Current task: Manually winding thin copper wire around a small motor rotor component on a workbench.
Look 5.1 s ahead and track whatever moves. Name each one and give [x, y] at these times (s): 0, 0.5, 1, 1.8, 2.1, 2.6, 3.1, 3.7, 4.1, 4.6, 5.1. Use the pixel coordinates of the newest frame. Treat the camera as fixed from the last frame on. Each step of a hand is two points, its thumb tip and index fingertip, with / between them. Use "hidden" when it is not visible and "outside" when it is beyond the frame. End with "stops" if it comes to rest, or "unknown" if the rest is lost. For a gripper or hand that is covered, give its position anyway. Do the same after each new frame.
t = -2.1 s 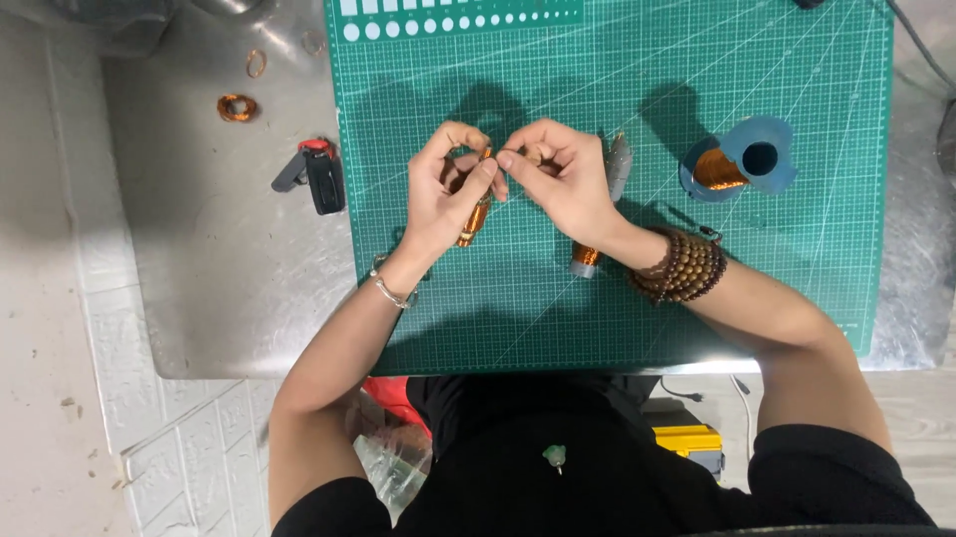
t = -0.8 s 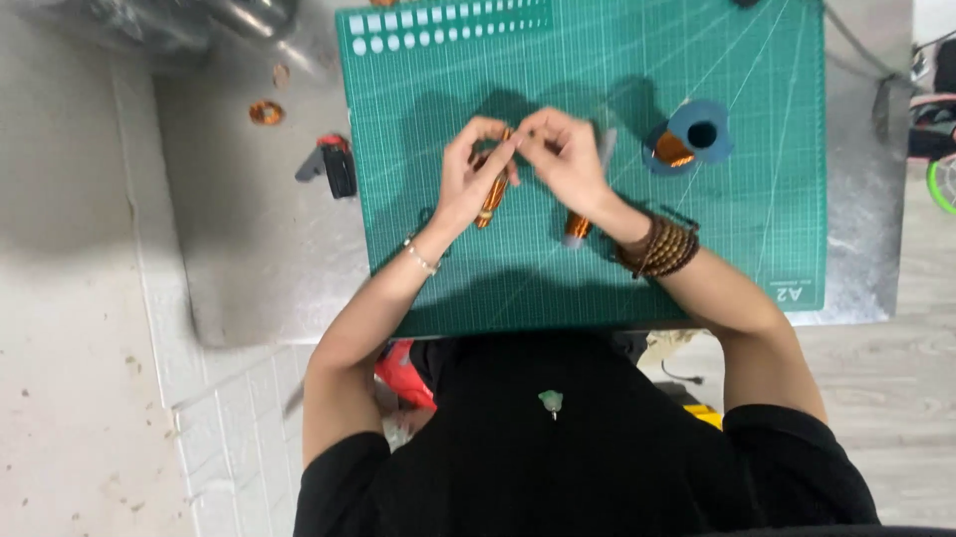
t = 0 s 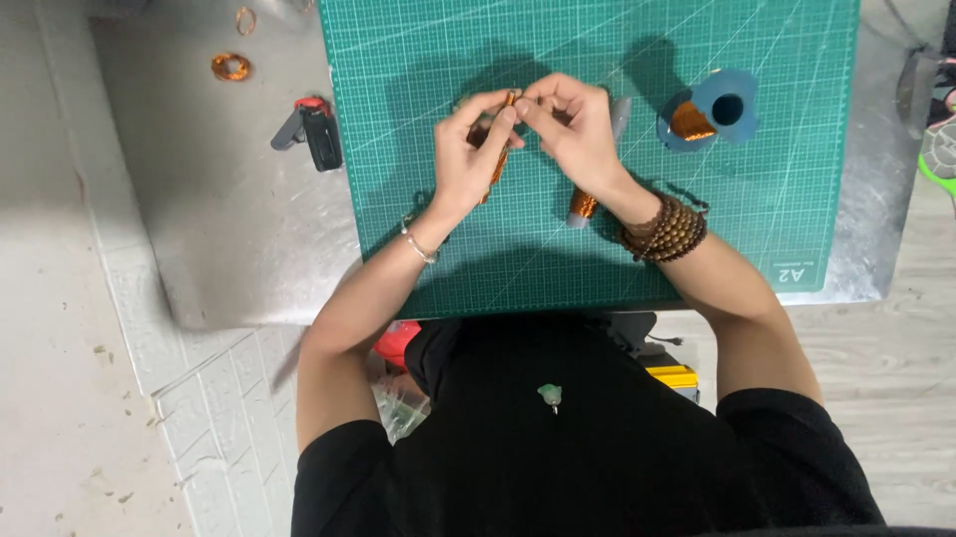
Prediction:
thin copper wire strand: [518, 98] [518, 108] [516, 111] [511, 128] [515, 112] [516, 104] [515, 100] [508, 102] [505, 105] [504, 112] [506, 113]
left hand: [514, 113]/[518, 97] [510, 119]/[521, 96] [503, 122]/[515, 107] [497, 138]/[509, 127] [501, 123]/[517, 111] [508, 124]/[518, 95] [502, 119]/[518, 92] [491, 117]/[514, 103] [492, 119]/[506, 117] [489, 124]/[492, 127] [493, 125]/[497, 127]
right hand: [518, 100]/[517, 110] [517, 106]/[517, 115] [517, 114]/[518, 121] [511, 130]/[514, 130] [506, 117]/[507, 112] [512, 109]/[513, 104] [503, 104]/[501, 101] [493, 107]/[492, 108] [489, 107]/[489, 110] [488, 113]/[488, 116] [490, 115]/[493, 119]

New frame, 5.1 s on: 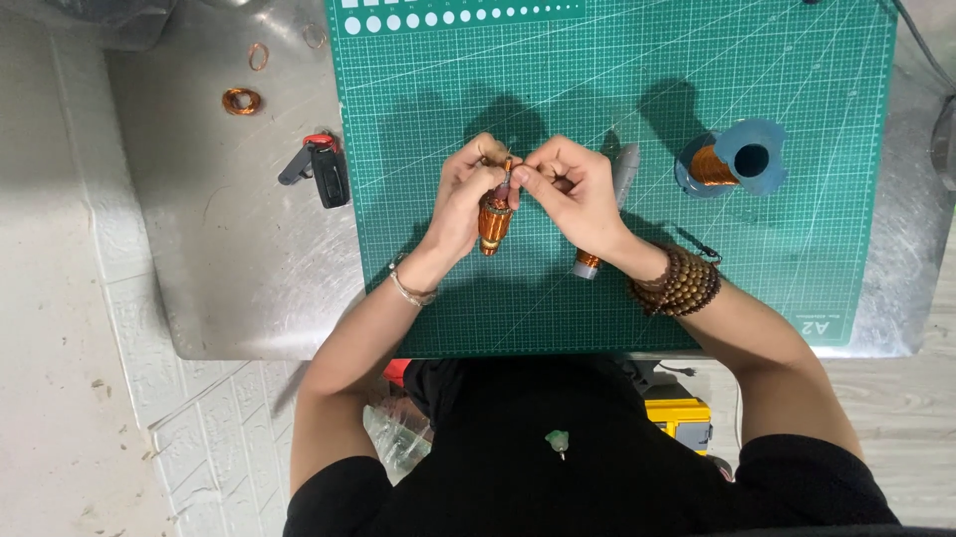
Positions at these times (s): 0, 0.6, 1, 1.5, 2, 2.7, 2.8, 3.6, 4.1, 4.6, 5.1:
small copper-wound motor rotor: [496, 210] [503, 204] [509, 204] [505, 196] [506, 190] [497, 182] [497, 182] [498, 182] [491, 178] [501, 193] [500, 193]
thin copper wire strand: [518, 166] [528, 151] [531, 154] [530, 152] [536, 153] [536, 156] [536, 156] [535, 154] [530, 155] stops
left hand: [505, 172]/[508, 175] [509, 163]/[529, 148] [519, 173]/[525, 142] [520, 168]/[519, 143] [524, 166]/[520, 153] [524, 165]/[521, 157] [524, 167]/[518, 161] [521, 162]/[519, 163] [518, 160]/[514, 159] [515, 158]/[515, 143] [514, 160]/[515, 144]
right hand: [502, 166]/[504, 171] [516, 155]/[518, 158] [519, 152]/[520, 154] [528, 151]/[526, 155] [539, 149]/[535, 153] [536, 157]/[534, 157] [536, 156]/[535, 158] [535, 158]/[534, 155] [533, 156]/[527, 159] stops

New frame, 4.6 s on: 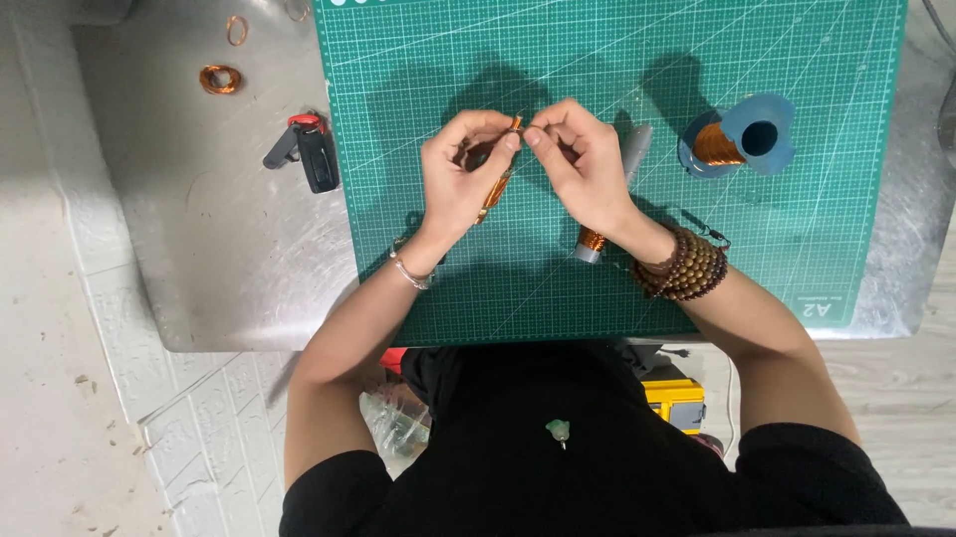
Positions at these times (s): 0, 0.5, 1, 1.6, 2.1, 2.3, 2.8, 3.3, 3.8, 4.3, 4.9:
small copper-wound motor rotor: [497, 175] [496, 175] [494, 184] [497, 175] [493, 167] [496, 172] [499, 169] [500, 169] [492, 183] [488, 193] [489, 198]
thin copper wire strand: [529, 128] [526, 129] [526, 129] [531, 125] [527, 129] [525, 130] [527, 131] [527, 132] [525, 140] [517, 153] [511, 171]
left hand: [512, 137]/[512, 121] [511, 139]/[512, 122] [508, 142]/[514, 127] [521, 147]/[521, 122] [507, 147]/[517, 126] [506, 146]/[519, 125] [502, 145]/[522, 128] [509, 144]/[524, 129] [510, 148]/[517, 143] [503, 157]/[514, 146] [494, 169]/[503, 158]
right hand: [532, 129]/[526, 136] [527, 128]/[523, 136] [522, 129]/[519, 135] [528, 126]/[525, 131] [521, 130]/[519, 138] [523, 130]/[520, 139] [524, 129]/[518, 145] [525, 134]/[524, 143] [526, 143]/[527, 149] [520, 155]/[514, 158] [515, 172]/[511, 173]

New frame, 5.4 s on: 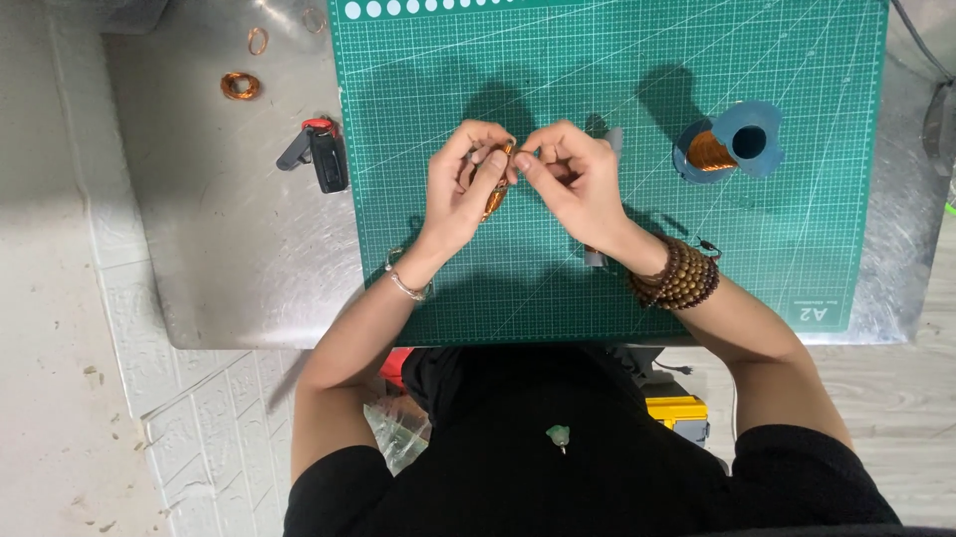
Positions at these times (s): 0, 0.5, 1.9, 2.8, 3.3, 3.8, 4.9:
thin copper wire strand: [518, 152] [525, 142] [527, 136] [516, 163] [518, 171] stops
left hand: [500, 154]/[512, 144] [506, 150]/[517, 133] [514, 153]/[521, 131] [507, 171]/[515, 163] stops
right hand: [523, 155]/[519, 152] [522, 142]/[526, 147] [530, 138]/[528, 145] [520, 162]/[516, 164] [521, 170]/[519, 172] stops

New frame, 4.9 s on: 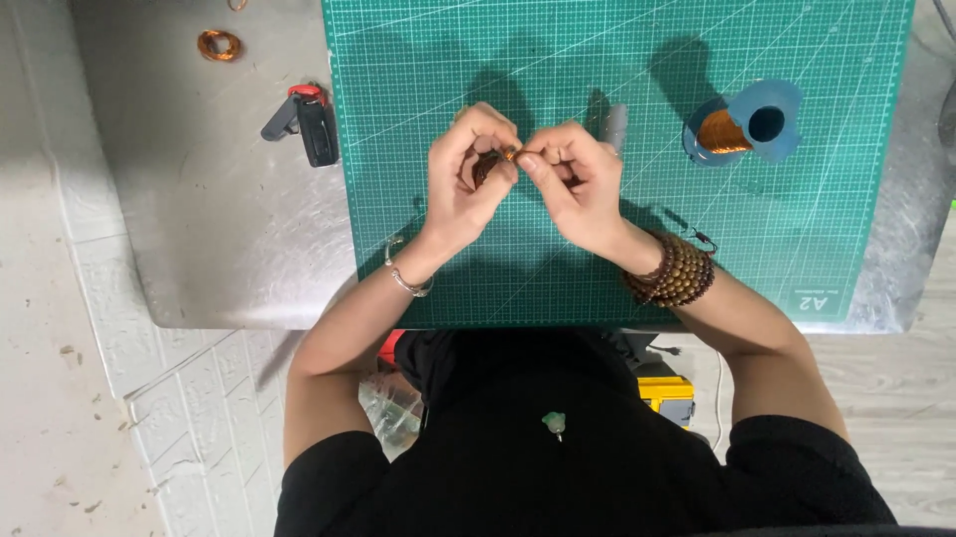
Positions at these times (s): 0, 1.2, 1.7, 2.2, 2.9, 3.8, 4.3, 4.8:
thin copper wire strand: [520, 152] [518, 155] [519, 155] [519, 148] [532, 130] [531, 126] [531, 126] [530, 115]
left hand: [510, 155]/[518, 146] [506, 157]/[514, 152] [507, 158]/[514, 151] [507, 153]/[516, 142] [515, 142]/[533, 121] [514, 137]/[529, 119] [503, 129]/[526, 121] [487, 121]/[512, 116]
right hand: [524, 152]/[523, 152] [520, 161]/[521, 155] [520, 160]/[521, 153] [521, 152]/[523, 146] [528, 134]/[531, 131] [532, 131]/[531, 130] [542, 127]/[538, 128] [554, 113]/[550, 120]

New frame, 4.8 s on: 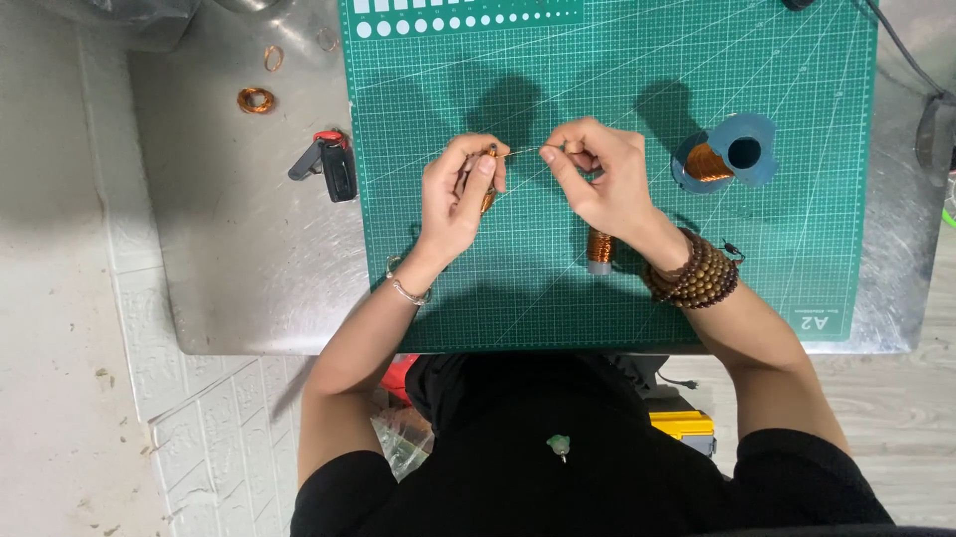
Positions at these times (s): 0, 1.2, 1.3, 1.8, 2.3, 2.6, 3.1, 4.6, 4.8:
small copper-wound motor rotor: [482, 182] [475, 183] [473, 183] [478, 178] [462, 166] [471, 168] [475, 171] [462, 202] [450, 215]
thin copper wire strand: [526, 149] [553, 133] [553, 131] [524, 138] [517, 138] [522, 145] [517, 154] [543, 160] [538, 166]
left hand: [487, 155]/[509, 150] [474, 150]/[492, 145] [472, 150]/[489, 142] [486, 152]/[499, 147] [465, 138]/[484, 134] [481, 146]/[500, 143] [488, 153]/[505, 152] [480, 185]/[500, 182] [471, 197]/[491, 197]
right hand: [547, 147]/[543, 153] [579, 124]/[589, 136] [581, 123]/[591, 135] [561, 133]/[559, 102] [544, 146]/[531, 144] [544, 150]/[534, 143] [522, 158]/[528, 161] [590, 139]/[594, 147] [589, 142]/[592, 147]

